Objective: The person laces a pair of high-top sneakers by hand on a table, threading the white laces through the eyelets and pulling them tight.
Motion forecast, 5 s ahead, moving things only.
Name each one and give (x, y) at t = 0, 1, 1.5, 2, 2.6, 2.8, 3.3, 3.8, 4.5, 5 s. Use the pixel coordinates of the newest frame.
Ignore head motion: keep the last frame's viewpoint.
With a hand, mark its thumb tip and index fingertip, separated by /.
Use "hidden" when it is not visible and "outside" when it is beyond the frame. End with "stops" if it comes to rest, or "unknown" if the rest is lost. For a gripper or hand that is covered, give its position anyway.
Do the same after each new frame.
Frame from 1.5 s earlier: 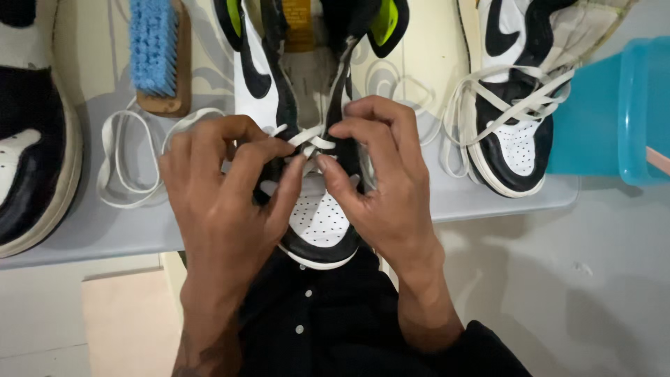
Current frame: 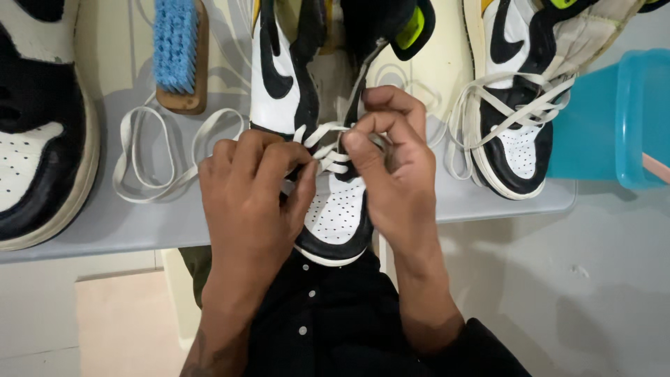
white shoelace: (329, 147) (330, 146) (333, 143) (339, 134) (343, 134) (344, 133) (341, 135) stops
left hand: (314, 155)/(301, 161) (311, 148)/(296, 128) (313, 153)/(306, 147) (324, 138)/(317, 155) (329, 141)/(328, 144) (327, 134)/(329, 144) (326, 132)/(328, 148) (317, 147)/(317, 142) (324, 142)/(322, 145) (317, 152)/(326, 146)
right hand: (350, 134)/(352, 138) (364, 137)/(349, 140) (371, 128)/(358, 138) (373, 125)/(359, 139) (375, 125)/(361, 135) (376, 126)/(363, 135) (364, 140)/(365, 133) (361, 141)/(357, 137) (360, 140)/(361, 132) (371, 132)/(366, 133)

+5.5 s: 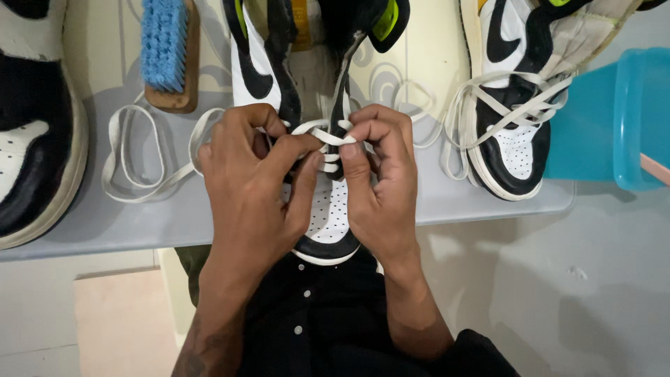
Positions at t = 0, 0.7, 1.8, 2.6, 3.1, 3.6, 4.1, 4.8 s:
white shoelace: (323, 140) (318, 146) (325, 147) (315, 150) (315, 151) (316, 151) (322, 149) (316, 149)
left hand: (315, 152)/(313, 145) (288, 158)/(301, 151) (262, 149)/(297, 163) (285, 158)/(277, 151) (278, 149)/(284, 148) (272, 152)/(271, 146) (308, 155)/(302, 153) (284, 157)/(285, 147)
right hand: (350, 141)/(347, 138) (352, 158)/(351, 136) (361, 148)/(348, 145) (361, 146)/(347, 141) (361, 146)/(347, 141) (359, 146)/(347, 141) (345, 154)/(347, 139) (364, 145)/(364, 127)

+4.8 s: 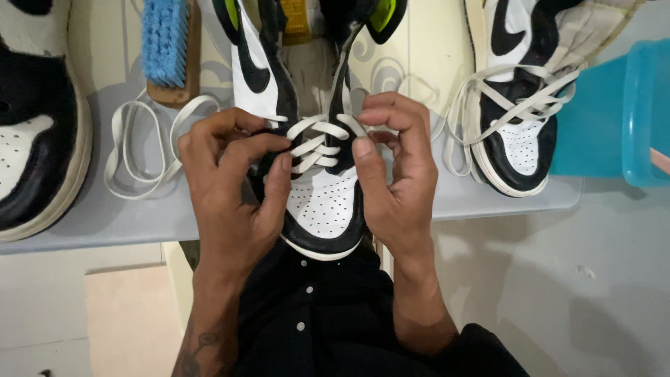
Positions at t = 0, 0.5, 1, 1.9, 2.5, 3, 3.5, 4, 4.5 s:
white shoelace: (315, 142) (327, 133) (329, 127) (330, 125) (317, 133) (310, 135) (304, 141) (311, 132) (312, 137)
left hand: (283, 151)/(284, 140) (315, 117)/(312, 112) (322, 116)/(308, 117) (308, 117)/(313, 130) (270, 138)/(292, 135) (278, 124)/(265, 108) (226, 106)/(232, 118) (304, 135)/(269, 101) (272, 113)/(270, 119)
right hand: (362, 138)/(363, 120) (348, 138)/(350, 127) (346, 131)/(349, 129) (346, 137)/(352, 125) (342, 141)/(345, 128) (331, 135)/(333, 131) (329, 136)/(332, 133) (327, 135)/(341, 106) (350, 131)/(351, 104)

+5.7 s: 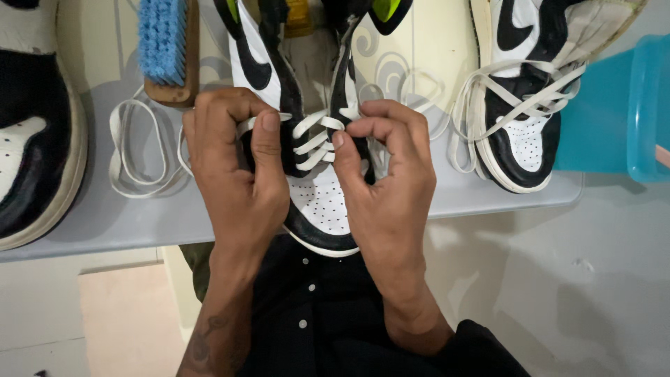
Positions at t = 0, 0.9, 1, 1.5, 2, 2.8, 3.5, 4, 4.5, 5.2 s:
white shoelace: (315, 139) (319, 137) (322, 137) (322, 125) (315, 127) (322, 128) (330, 130) (323, 133) (316, 137) (318, 134)
left hand: (263, 112)/(267, 128) (273, 110)/(275, 117) (291, 120)/(269, 110) (315, 127)/(253, 80) (299, 134)/(259, 95) (311, 125)/(264, 84) (301, 123)/(322, 103) (307, 106)/(265, 108) (245, 99)/(238, 135) (285, 99)/(262, 94)
right hand: (342, 135)/(349, 133) (344, 126)/(345, 120) (350, 126)/(365, 112) (332, 145)/(355, 138) (332, 140)/(360, 118) (356, 118)/(356, 115) (358, 117)/(363, 98) (326, 134)/(356, 104) (325, 136)/(356, 105) (335, 127)/(361, 104)

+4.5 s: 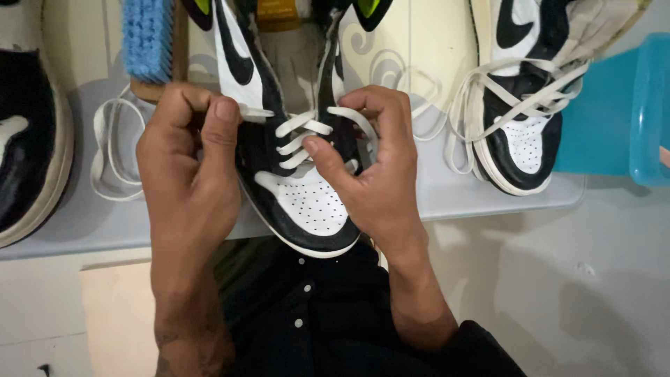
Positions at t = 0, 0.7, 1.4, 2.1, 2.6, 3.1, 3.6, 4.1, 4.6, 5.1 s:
black and white high-top sneaker: (296, 117) (298, 118) (299, 119) (301, 121) (300, 123) stops
left hand: (225, 98)/(220, 136) (269, 99)/(244, 93) (233, 109)/(228, 129) (289, 169)/(254, 101) (261, 128)/(248, 121) (291, 162)/(252, 118) (284, 171)/(254, 123) (287, 147)/(252, 125) (261, 136)/(254, 127) (273, 144)/(256, 123)
right hand: (311, 136)/(344, 104) (321, 127)/(348, 103) (361, 117)/(367, 104) (317, 164)/(350, 96) (347, 140)/(353, 117) (318, 160)/(348, 97) (320, 161)/(347, 102) (324, 154)/(346, 101) (322, 151)/(348, 101) (322, 166)/(344, 100)

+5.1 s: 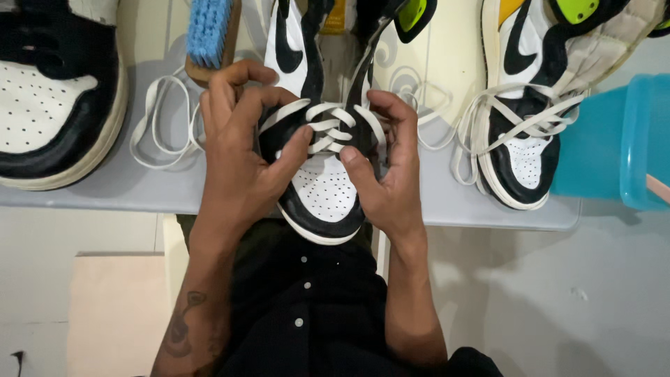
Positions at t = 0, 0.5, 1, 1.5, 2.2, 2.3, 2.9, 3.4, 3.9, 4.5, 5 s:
left hand: (306, 125)/(294, 106) (276, 105)/(275, 111) (259, 96)/(262, 115) (258, 103)/(261, 122) (254, 102)/(260, 123) (252, 98)/(258, 120) (318, 85)/(287, 64) (312, 82)/(291, 72) (297, 80)/(290, 87) (325, 83)/(288, 73) (305, 76)/(293, 73)
right hand: (347, 149)/(371, 95) (367, 133)/(372, 119) (392, 122)/(386, 131) (398, 127)/(386, 131) (403, 126)/(391, 133) (404, 125)/(391, 134) (352, 100)/(387, 56) (354, 95)/(386, 54) (374, 101)/(373, 108) (350, 100)/(378, 61) (454, 110)/(446, 98)

